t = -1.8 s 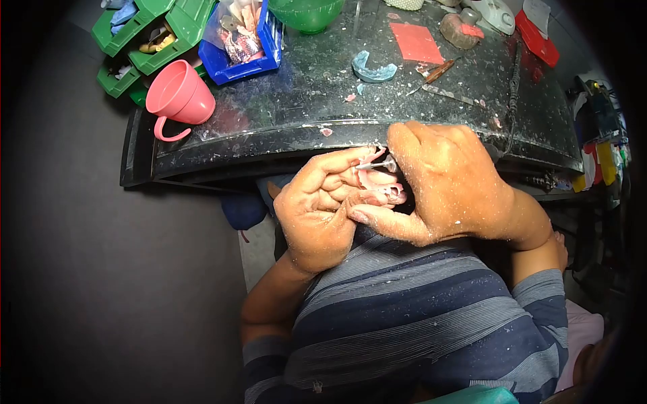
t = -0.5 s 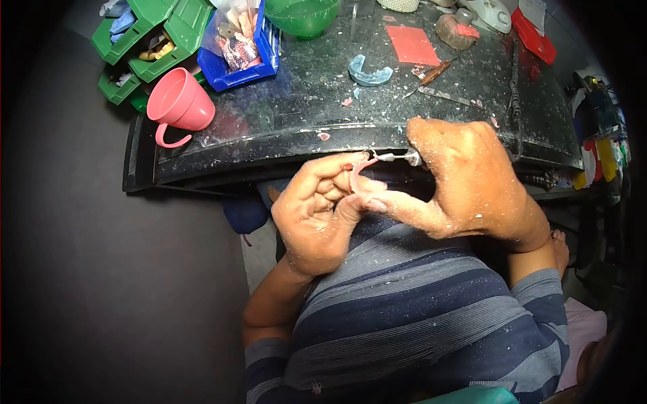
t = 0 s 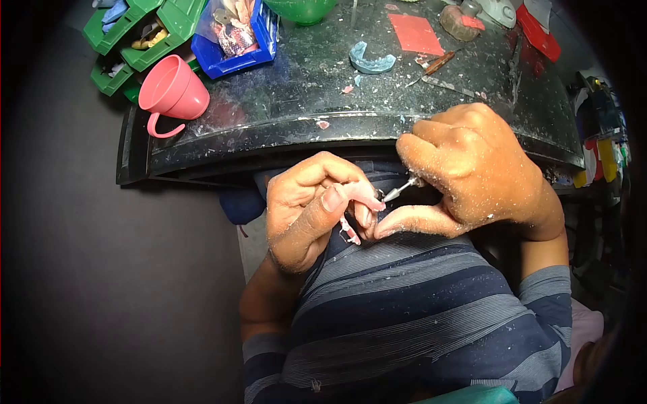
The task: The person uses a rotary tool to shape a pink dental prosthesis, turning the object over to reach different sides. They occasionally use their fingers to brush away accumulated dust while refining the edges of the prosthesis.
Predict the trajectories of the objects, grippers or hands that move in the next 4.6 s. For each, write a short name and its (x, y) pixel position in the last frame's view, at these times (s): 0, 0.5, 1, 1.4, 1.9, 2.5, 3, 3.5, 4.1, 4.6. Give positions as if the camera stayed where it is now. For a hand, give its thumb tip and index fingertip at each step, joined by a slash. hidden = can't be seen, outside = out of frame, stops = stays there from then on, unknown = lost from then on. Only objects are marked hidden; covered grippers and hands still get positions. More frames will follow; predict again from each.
pink dental prosthesis: (354, 193) (359, 202) (359, 205) (359, 204) (359, 203) (386, 217) (411, 257) stops
rotary tool handpiece: (417, 180) (416, 190) (414, 195) (414, 194) (413, 192) (435, 172) (445, 189) stops
left hand: (329, 190)/(363, 190) (332, 195)/(368, 200) (335, 200)/(367, 204) (334, 203)/(372, 201) (335, 201)/(368, 201) (379, 189)/(382, 202) (414, 219)/(407, 226) (413, 218)/(406, 225) stops
right hand: (392, 228)/(440, 170) (390, 235)/(443, 180) (391, 227)/(439, 179) (392, 227)/(441, 180) (389, 229)/(441, 180) (404, 226)/(439, 170) (421, 248)/(458, 185) (419, 245)/(457, 186) unknown

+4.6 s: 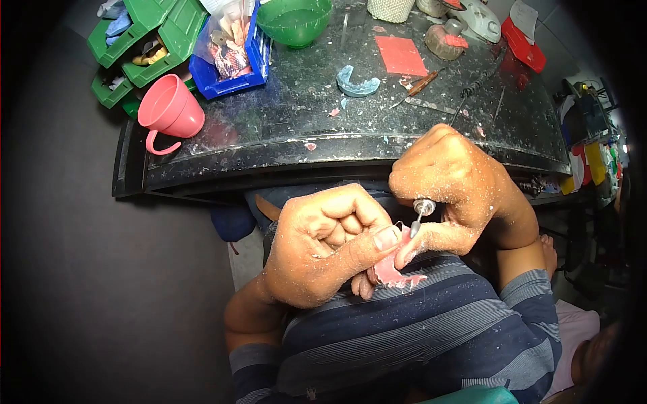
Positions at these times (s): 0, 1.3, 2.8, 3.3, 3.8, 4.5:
pink dental prosthesis: (388, 268) (364, 203) (386, 246) stops
rotary tool handpiece: (425, 206) (463, 200) (426, 214) stops
left hand: (386, 231)/(385, 237) (372, 202)/(387, 208) (396, 249)/(381, 219) (400, 252)/(388, 223) (397, 250)/(382, 224) (395, 243)/(388, 221)
right hand: (400, 248)/(439, 200) (402, 203)/(400, 184) (398, 287)/(425, 213) (403, 292)/(426, 220) (405, 291)/(424, 218) (407, 287)/(425, 215)

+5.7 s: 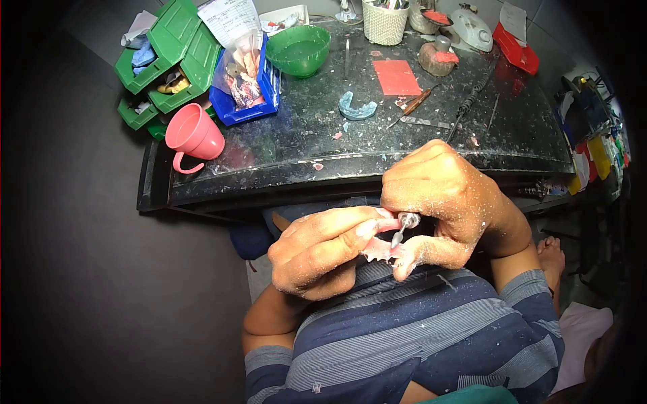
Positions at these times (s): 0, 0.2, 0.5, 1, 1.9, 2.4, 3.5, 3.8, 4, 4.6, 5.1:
pink dental prosthesis: (376, 246) (376, 247) (376, 248) (375, 245) (375, 245) (380, 236) (384, 234) (385, 230) (385, 228) (363, 202) (371, 197)
rotary tool handpiece: (409, 219) (412, 220) (414, 222) (410, 219) (414, 219) (417, 209) (417, 208) (417, 204) (416, 203) (438, 199) (434, 178)
left hand: (385, 243)/(373, 224) (387, 246)/(374, 224) (388, 246)/(372, 226) (382, 241)/(372, 222) (384, 247)/(368, 222) (370, 233)/(370, 218) (375, 239)/(371, 221) (381, 238)/(373, 223) (378, 238)/(368, 223) (342, 200)/(353, 187) (372, 206)/(364, 188)
right hand: (397, 284)/(408, 221) (396, 287)/(407, 220) (398, 286)/(409, 219) (396, 282)/(408, 219) (391, 270)/(408, 216) (387, 254)/(404, 207) (388, 243)/(402, 205) (390, 230)/(402, 203) (387, 224)/(404, 199) (387, 212)/(386, 196) (390, 190)/(392, 173)

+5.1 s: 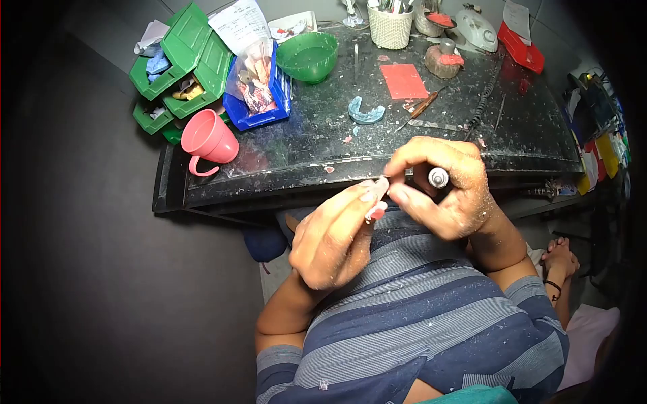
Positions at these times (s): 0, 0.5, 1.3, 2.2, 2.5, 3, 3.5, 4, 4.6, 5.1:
pink dental prosthesis: (377, 197) (398, 219) (393, 215) (391, 218) (391, 221) (391, 222) (387, 221) (365, 208) (363, 190) (353, 181)
rotary tool handpiece: (437, 178) (425, 192) (419, 195) (425, 191) (425, 190) (427, 189) (434, 188) (446, 200) (438, 190) (438, 149)
left hand: (378, 206)/(369, 189) (393, 224)/(395, 219) (397, 229)/(384, 209) (393, 230)/(381, 214) (395, 233)/(379, 220) (382, 225)/(388, 217) (375, 230)/(376, 218) (362, 201)/(357, 179) (382, 214)/(355, 161) (357, 192)/(342, 158)
right hand: (395, 190)/(397, 174) (391, 257)/(424, 194) (382, 249)/(421, 193) (386, 245)/(431, 188) (390, 244)/(438, 188) (395, 238)/(436, 184) (398, 237)/(439, 184) (385, 205)/(389, 183) (385, 185)/(386, 165) (412, 160)/(411, 152)

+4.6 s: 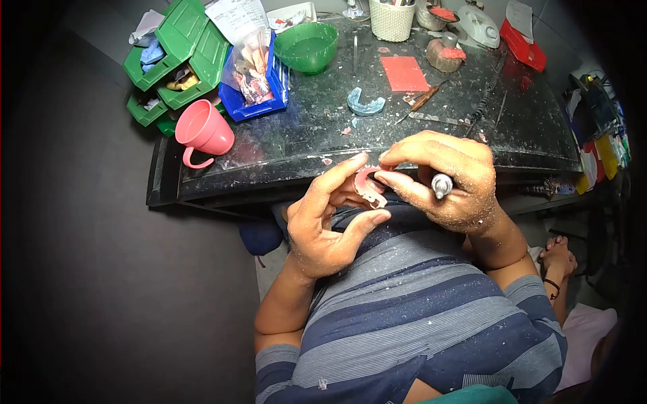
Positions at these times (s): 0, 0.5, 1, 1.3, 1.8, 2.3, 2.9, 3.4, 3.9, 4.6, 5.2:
pink dental prosthesis: (363, 183) (353, 173) (330, 154) (320, 129) (346, 104) (341, 104) (382, 135) (394, 147) (395, 151) stops
rotary tool handpiece: (442, 184) (443, 142) (428, 132) (412, 104) (420, 107) (418, 108) (423, 136) (421, 137) (416, 143) (421, 144) (415, 144)
left hand: (382, 208)/(356, 153) (356, 185)/(342, 149) (334, 162)/(324, 135) (325, 136)/(318, 115) (346, 109)/(341, 91) (339, 100)/(339, 93) (386, 142)/(374, 116) (390, 150)/(390, 122) (386, 152)/(389, 127) (373, 144)/(373, 142) (380, 140)/(380, 144)
right hand: (387, 178)/(388, 157) (416, 152)/(415, 144) (409, 142)/(410, 136) (402, 113)/(405, 98) (409, 115)/(408, 102) (406, 110)/(409, 99) (402, 161)/(422, 143) (397, 179)/(424, 140) (396, 181)/(420, 148) (399, 184)/(426, 153) (395, 170)/(422, 148)

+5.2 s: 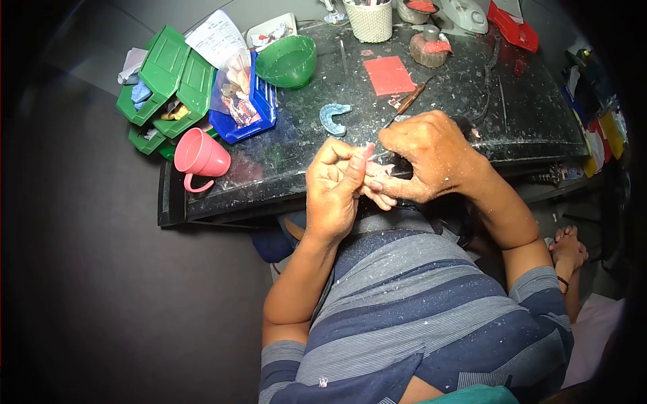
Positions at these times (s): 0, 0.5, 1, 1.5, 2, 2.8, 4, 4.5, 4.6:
pink dental prosthesis: (372, 165) (330, 106) (352, 52) (336, 76) (343, 84) (345, 84) (339, 78) (341, 80) (345, 76)
rotary tool handpiece: (396, 151) (375, 77) (375, 43) (373, 69) (366, 75) (365, 80) (363, 76) (362, 78) (362, 72)
left hand: (358, 154)/(360, 156) (318, 110)/(311, 111) (356, 72)/(340, 44) (339, 81)/(328, 51) (349, 89)/(345, 61) (348, 94)/(346, 64) (341, 90)/(342, 56) (351, 87)/(344, 54) (357, 84)/(346, 50)
right hand: (378, 181)/(405, 154) (362, 104)/(370, 90) (351, 54)/(351, 51) (354, 105)/(374, 75) (351, 106)/(366, 74) (348, 108)/(361, 78) (345, 100)/(365, 73) (346, 101)/(370, 74) (347, 95)/(371, 73)

